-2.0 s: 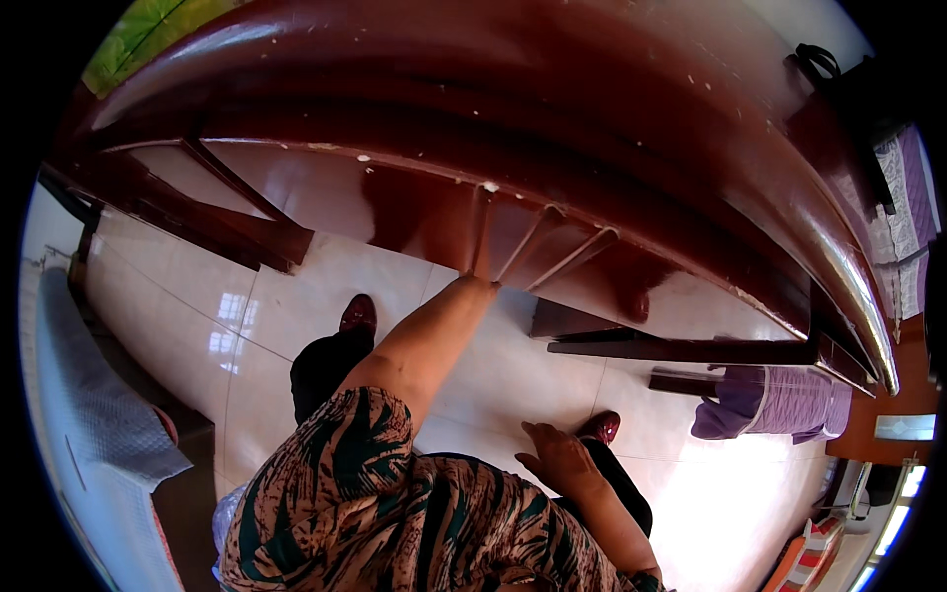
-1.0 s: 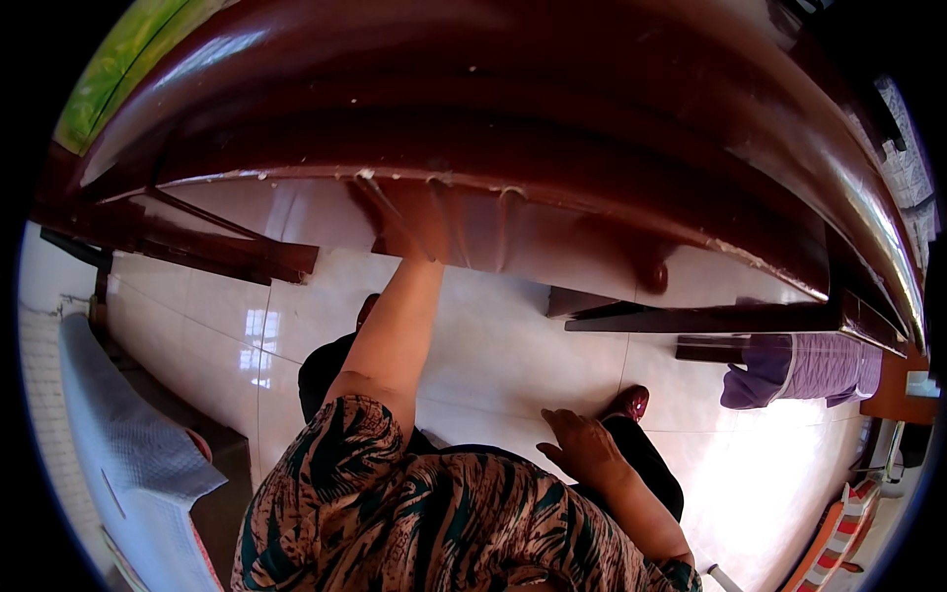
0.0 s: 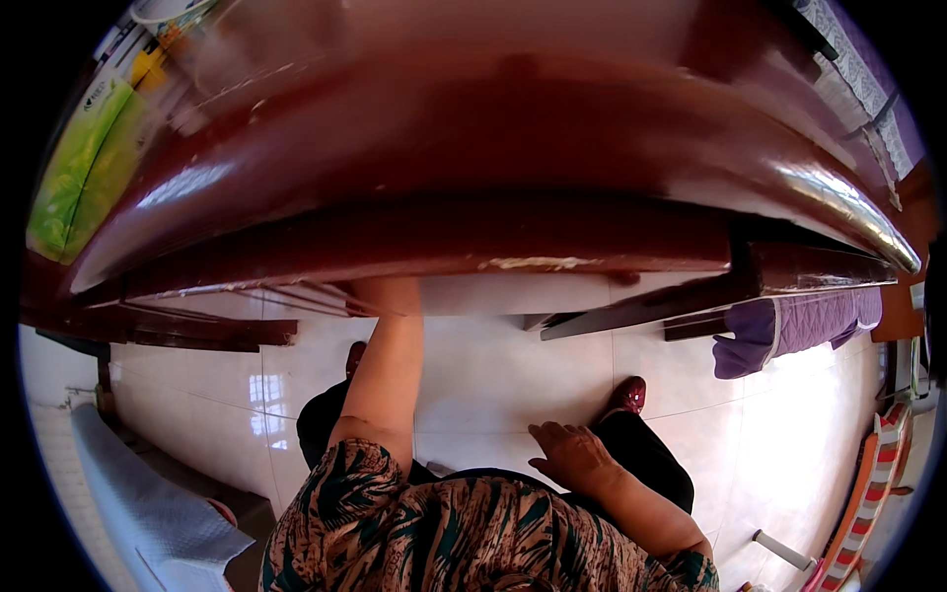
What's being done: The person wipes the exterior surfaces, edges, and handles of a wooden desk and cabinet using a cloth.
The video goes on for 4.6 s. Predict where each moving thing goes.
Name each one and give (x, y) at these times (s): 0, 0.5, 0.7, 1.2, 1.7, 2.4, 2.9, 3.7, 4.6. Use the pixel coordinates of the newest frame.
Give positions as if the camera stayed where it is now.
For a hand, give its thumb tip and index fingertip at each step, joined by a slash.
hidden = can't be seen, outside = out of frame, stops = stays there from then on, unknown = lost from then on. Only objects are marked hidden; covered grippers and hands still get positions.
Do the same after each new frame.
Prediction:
grey cleaning cloth: hidden hidden hidden hidden hidden hidden hidden (532, 273) (529, 299)
left hand: (397, 241)/(375, 227) (453, 251)/(439, 237) (481, 246)/(470, 229) (518, 252)/(511, 236) (527, 260)/(520, 245) (527, 267)/(521, 254) (521, 265)/(516, 253) stops
right hand: (533, 463)/(536, 431) (524, 466)/(529, 440) (522, 464)/(530, 444) (519, 467)/(525, 445) (519, 476)/(526, 448) (529, 471)/(534, 446) (529, 465)/(533, 450) (533, 460)/(535, 452) (537, 459)/(537, 447)

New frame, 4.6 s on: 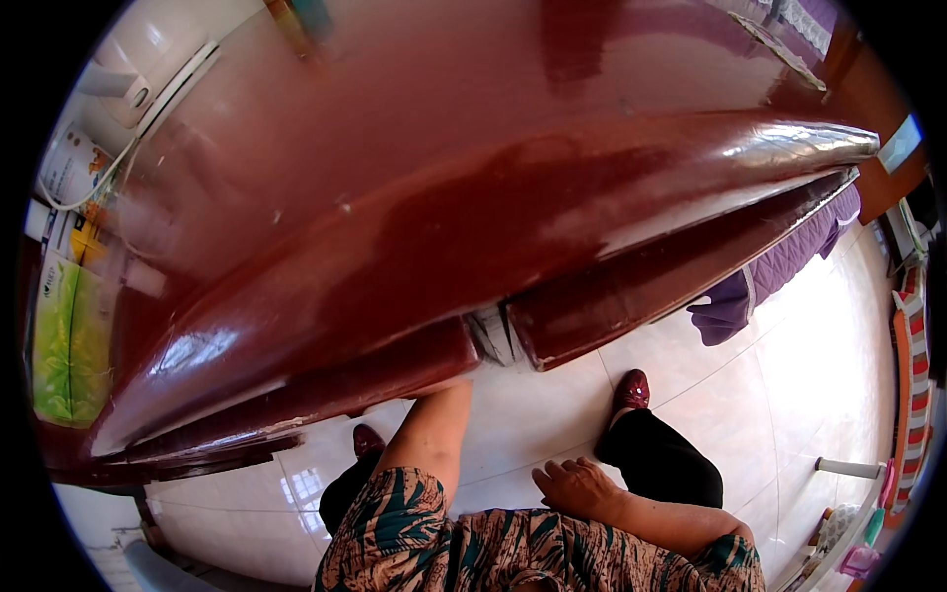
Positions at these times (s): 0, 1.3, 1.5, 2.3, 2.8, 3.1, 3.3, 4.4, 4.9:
grey cleaning cloth: (496, 337) (485, 377) (491, 377) (502, 365) (508, 359) hidden hidden hidden (496, 411)
left hand: (471, 312)/(467, 304) (457, 328)/(454, 321) (454, 331)/(451, 325) (459, 339)/(456, 334) (496, 349)/(495, 345) (472, 332)/(468, 324) (455, 326)/(451, 319) (386, 341)/(380, 333) (474, 418)/(479, 402)
right hand: (548, 488)/(545, 476) (547, 486)/(544, 476) (546, 487)/(545, 477) (551, 493)/(543, 471) (543, 494)/(531, 470) (542, 494)/(533, 473) (545, 494)/(537, 473) (546, 488)/(541, 468) (541, 452)/(541, 433)

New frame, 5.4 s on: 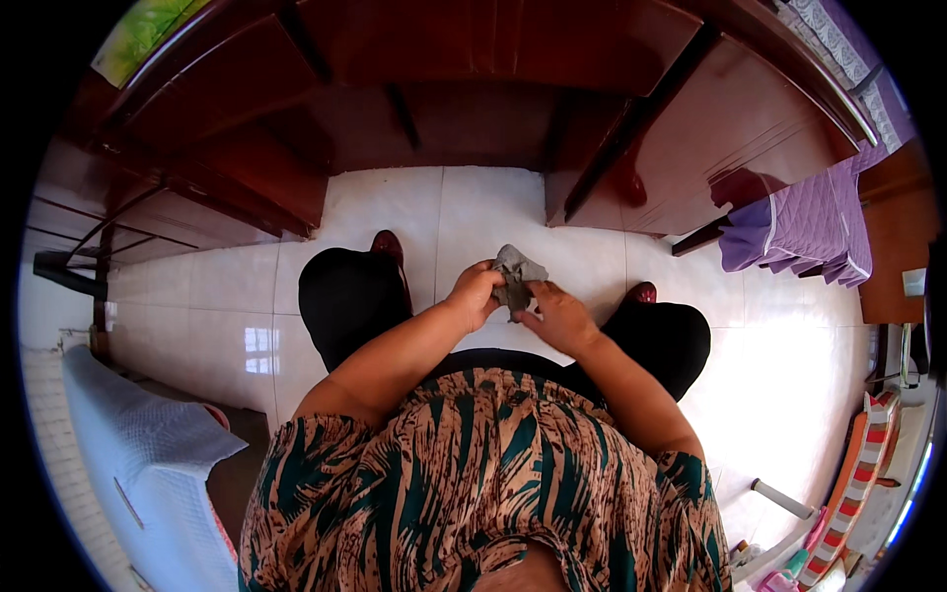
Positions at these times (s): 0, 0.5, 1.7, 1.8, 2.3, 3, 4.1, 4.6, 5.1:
grey cleaning cloth: (516, 278) (550, 270) (609, 223) (609, 225) (589, 236) (595, 247) (585, 259) stops
left hand: (501, 280)/(512, 265) (550, 265)/(557, 265) (584, 221)/(576, 212) (582, 220)/(580, 221) (593, 248)/(595, 237) (565, 242)/(572, 233) (587, 235)/(596, 252) (569, 239)/(588, 239) (566, 244)/(585, 231)
right hand: (517, 315)/(529, 284) (544, 299)/(564, 279) (651, 220)/(657, 214) (658, 223)/(679, 211) (589, 289)/(599, 270) (642, 255)/(642, 254) (604, 254)/(590, 238) (611, 259)/(608, 240) (598, 270)/(603, 254)

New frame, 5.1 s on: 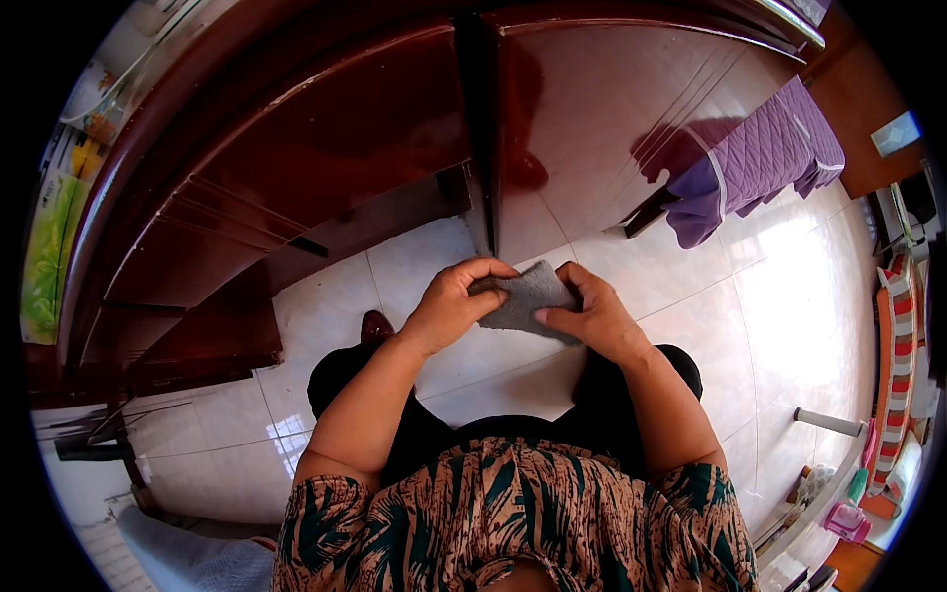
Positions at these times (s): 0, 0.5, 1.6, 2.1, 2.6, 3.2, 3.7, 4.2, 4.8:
grey cleaning cloth: (528, 300) (540, 267) (524, 292) (509, 275) (581, 239) (574, 190) (567, 157) (723, 95) (763, 91)
left hand: (502, 299)/(517, 277) (495, 266)/(503, 275) (499, 265)/(519, 263) (494, 290)/(491, 259) (520, 307)/(508, 242) (506, 321)/(510, 275) (503, 298)/(504, 252) (512, 301)/(515, 256) (520, 273)/(525, 216)
right hand: (542, 314)/(544, 292) (566, 289)/(554, 238) (533, 301)/(529, 289) (549, 284)/(547, 275) (585, 227)/(571, 247) (603, 212)/(592, 196) (542, 194)/(571, 154) (718, 103)/(749, 94) (741, 105)/(776, 91)

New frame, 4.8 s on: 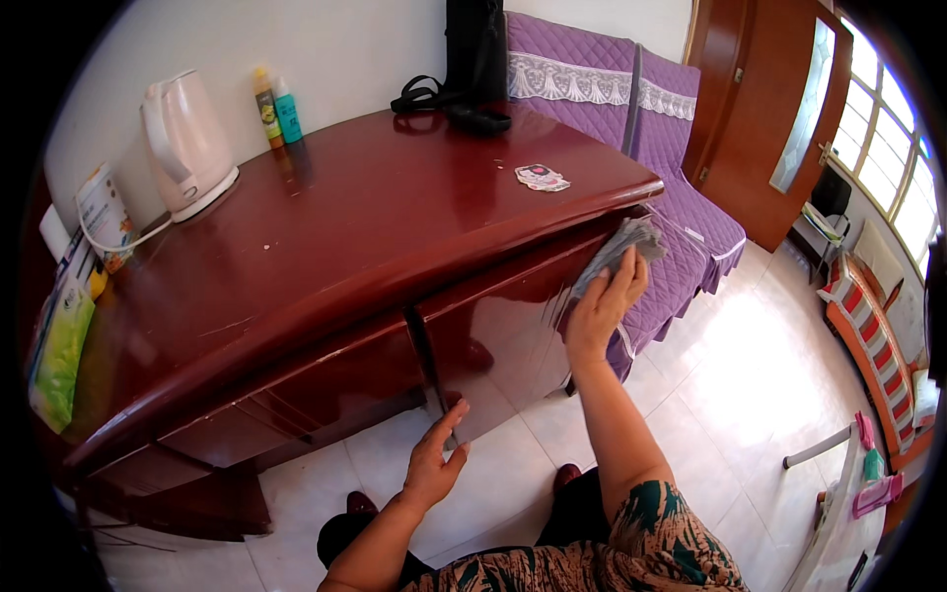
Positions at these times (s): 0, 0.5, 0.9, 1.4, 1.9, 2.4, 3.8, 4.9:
grey cleaning cloth: (618, 252) (589, 282) (580, 331) (569, 382) (516, 418) (466, 430) (533, 369) (474, 316)
left hand: (468, 446)/(463, 404) (463, 447)/(458, 406) (458, 448)/(454, 408) (467, 449)/(463, 410) (448, 459)/(447, 418) (455, 459)/(453, 412) (463, 462)/(444, 411) (466, 456)/(447, 408)
right hand: (604, 272)/(629, 245) (576, 311)/(603, 278) (570, 340)/(593, 324) (567, 379)/(574, 371) (523, 399)/(512, 400) (463, 431)/(452, 426) (543, 368)/(553, 353) (480, 318)/(471, 275)

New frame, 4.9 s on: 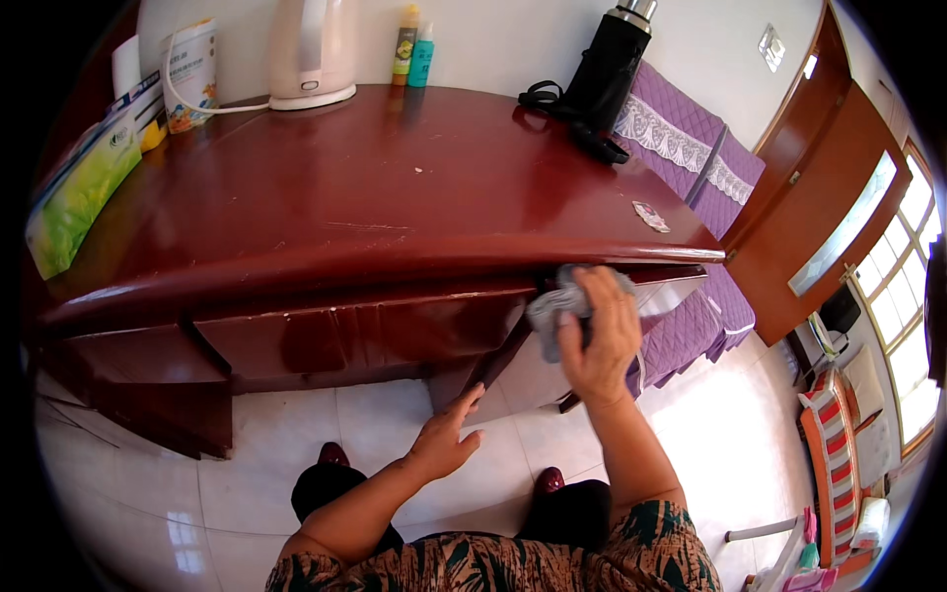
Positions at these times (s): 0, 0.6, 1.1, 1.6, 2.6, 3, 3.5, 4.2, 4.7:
grey cleaning cloth: (570, 306) (534, 309) (371, 327) (211, 337) (338, 327) (210, 338) (159, 344) (231, 363) (394, 430)
left hand: (482, 436)/(478, 386) (476, 437)/(474, 390) (466, 443)/(467, 412) (443, 441)/(447, 423) (458, 456)/(452, 411) (473, 459)/(477, 426) (475, 464)/(480, 437) (381, 401)/(384, 384) (359, 430)/(381, 401)
right hand: (571, 310)/(583, 272) (540, 308)/(550, 271) (359, 346)/(348, 292) (203, 361)/(181, 318) (338, 336)/(312, 290) (213, 352)/(177, 312) (149, 359)/(129, 325) (238, 359)/(202, 324) (403, 407)/(372, 386)

